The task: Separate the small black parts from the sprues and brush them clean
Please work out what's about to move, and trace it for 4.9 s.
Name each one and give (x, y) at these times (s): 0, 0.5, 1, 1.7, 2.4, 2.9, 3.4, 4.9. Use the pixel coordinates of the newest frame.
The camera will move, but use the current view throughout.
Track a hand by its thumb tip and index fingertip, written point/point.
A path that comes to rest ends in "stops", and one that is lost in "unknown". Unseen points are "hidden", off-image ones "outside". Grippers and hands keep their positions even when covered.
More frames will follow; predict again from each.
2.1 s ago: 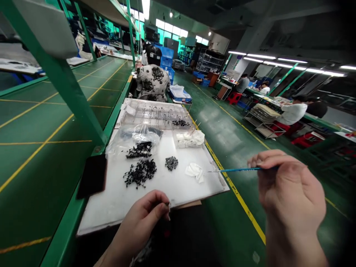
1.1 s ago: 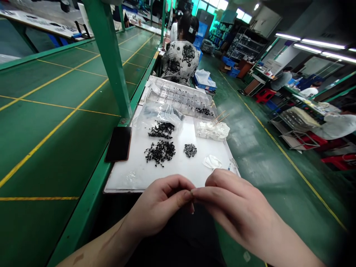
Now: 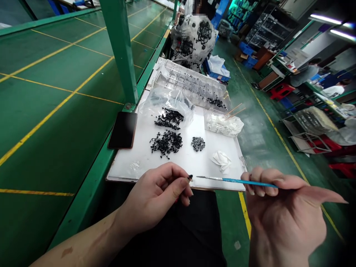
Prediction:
thin blue-handled brush: (242, 182) (240, 183) (278, 172) (270, 183) (255, 204) (244, 207) (235, 200) hidden
small black plastic link rod: (190, 178) (192, 181) (189, 177) (195, 183) (199, 188) (199, 193) (197, 193) (182, 172)
left hand: (189, 176)/(188, 183) (190, 180)/(190, 187) (188, 175)/(187, 182) (190, 183)/(193, 191) (194, 190)/(197, 199) (194, 193)/(199, 202) (186, 190)/(191, 195) (184, 172)/(188, 184)
right hand: (337, 186)/(281, 187) (340, 189)/(282, 190) (263, 148)/(253, 149) (198, 151)/(202, 152) (219, 192)/(211, 189) (203, 200)/(197, 194) (198, 195)/(199, 201) unknown

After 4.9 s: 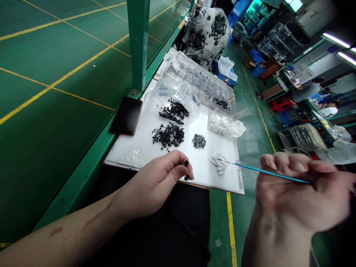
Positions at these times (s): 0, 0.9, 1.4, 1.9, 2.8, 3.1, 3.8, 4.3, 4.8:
thin blue-handled brush: hidden (241, 184) (236, 185) hidden hidden (231, 187) (238, 187) (241, 185) (224, 176)
small black plastic link rod: (186, 164) (192, 166) (193, 167) (188, 161) (192, 166) (195, 170) (198, 176) (199, 176) (191, 168)
left hand: (189, 164)/(190, 177) (191, 164)/(188, 182) (192, 164)/(189, 181) (188, 160)/(186, 174) (192, 164)/(190, 177) (194, 168)/(192, 182) (197, 173)/(194, 187) (195, 176)/(197, 188) (187, 162)/(183, 167)

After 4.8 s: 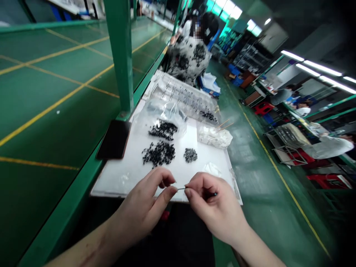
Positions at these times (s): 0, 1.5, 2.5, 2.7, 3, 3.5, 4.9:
thin blue-handled brush: (213, 194) hidden (248, 184) (245, 182) hidden hidden (236, 181)
small black plastic link rod: hidden hidden hidden hidden (189, 171) (199, 180) (189, 190)
handful of small black parts: hidden hidden (155, 143) (160, 143) (183, 164) (178, 164) (174, 195)
left hand: (176, 184)/(174, 188) (155, 154)/(154, 151) (159, 141)/(157, 142) (169, 144)/(162, 146) (195, 166)/(188, 168) (185, 166)/(180, 160) (194, 188)/(185, 199)
right hand: (187, 193)/(193, 200) (254, 193)/(243, 186) (232, 173)/(223, 170) (226, 171)/(217, 169) (192, 177)/(186, 176) (208, 181)/(203, 182) (297, 172)/(262, 173)

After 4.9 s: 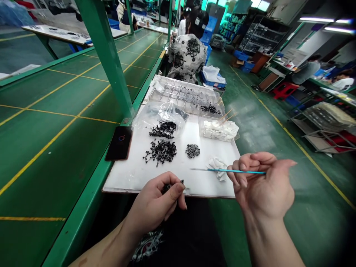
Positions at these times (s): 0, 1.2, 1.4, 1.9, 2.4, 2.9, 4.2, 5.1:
thin blue-handled brush: (231, 171) hidden hidden hidden hidden hidden (211, 201) (212, 189)
small black plastic link rod: (182, 182) (181, 185) (178, 187) (174, 187) (175, 191) (176, 197) (174, 193) (172, 197)
handful of small black parts: (167, 188) (162, 193) (162, 194) (157, 197) (157, 201) (157, 207) (149, 196) (157, 194)
left hand: (185, 180)/(179, 191) (181, 185)/(180, 194) (179, 186)/(180, 194) (174, 188)/(175, 198) (173, 192)/(175, 203) (174, 198)/(178, 209) (168, 188)/(169, 193) (176, 191)/(175, 207)

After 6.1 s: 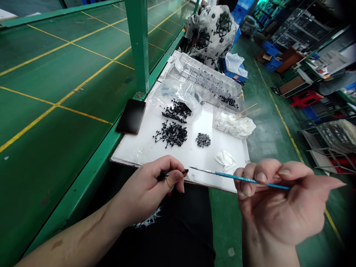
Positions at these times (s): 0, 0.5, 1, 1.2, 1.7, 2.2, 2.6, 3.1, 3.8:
thin blue-handled brush: (242, 179) (240, 181) hidden hidden hidden (238, 188) (233, 188) (231, 190) (245, 159)
small black plastic link rod: (185, 171) (185, 172) (179, 170) (179, 170) (181, 170) (191, 176) (190, 178) (191, 171) (236, 119)
handful of small black parts: (162, 176) (161, 177) (160, 173) (161, 173) (161, 173) (169, 180) (167, 184) (170, 176) (161, 163)
left hand: (186, 169)/(181, 178) (184, 171)/(181, 179) (182, 166)/(178, 175) (182, 167)/(176, 176) (182, 166)/(178, 175) (189, 174)/(187, 184) (185, 176)/(185, 188) (182, 170)/(185, 176) (174, 158)/(175, 155)
right hand: (341, 173)/(287, 179) (327, 174)/(281, 180) unknown

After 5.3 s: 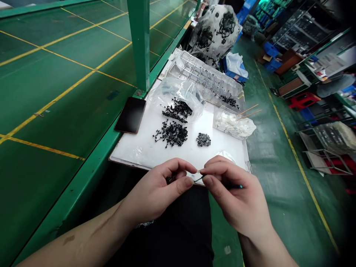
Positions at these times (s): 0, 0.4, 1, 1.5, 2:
thin blue-handled brush: (238, 186) (241, 191) (236, 188) (240, 169) (243, 180)
small black plastic link rod: (199, 179) (202, 182) (201, 187) (189, 173) (192, 174)
handful of small black parts: (171, 179) (179, 182) (175, 183) (165, 179) (169, 181)
left hand: (196, 176)/(194, 175) (205, 183)/(203, 190) (202, 186)/(202, 193) (190, 178)/(187, 185) (191, 178)/(191, 187)
right hand: (203, 179)/(200, 177) (204, 184)/(200, 179) (206, 187)/(200, 184) (303, 152)/(259, 160) (346, 174)/(280, 188)

